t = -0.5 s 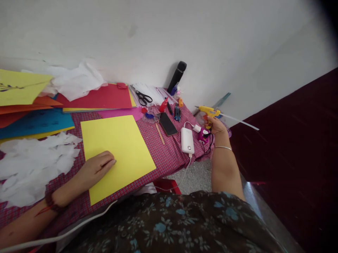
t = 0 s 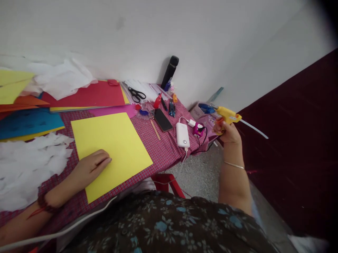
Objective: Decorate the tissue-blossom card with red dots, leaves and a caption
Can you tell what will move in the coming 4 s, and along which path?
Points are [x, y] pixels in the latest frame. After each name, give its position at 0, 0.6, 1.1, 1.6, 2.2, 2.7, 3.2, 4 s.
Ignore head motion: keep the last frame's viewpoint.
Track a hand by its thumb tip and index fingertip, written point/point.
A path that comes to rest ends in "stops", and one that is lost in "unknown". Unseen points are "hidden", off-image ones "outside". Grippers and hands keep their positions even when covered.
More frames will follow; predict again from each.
yellow hot glue gun: [228, 115] [162, 150] [146, 145] [146, 141] [138, 141] [147, 130] [134, 117] [139, 117]
left hand: [110, 161]/[107, 165] [110, 163]/[108, 167] [111, 162]/[108, 167] [111, 158]/[110, 166] [115, 159]/[110, 168] [115, 163]/[116, 166] [62, 137]/[97, 133] [89, 86]/[85, 63]
right hand: [221, 123]/[217, 121] [157, 158]/[155, 155] [144, 154]/[140, 154] [139, 150]/[139, 146] [134, 150]/[134, 147] [138, 138]/[139, 135] [126, 123]/[128, 122] [131, 120]/[130, 123]

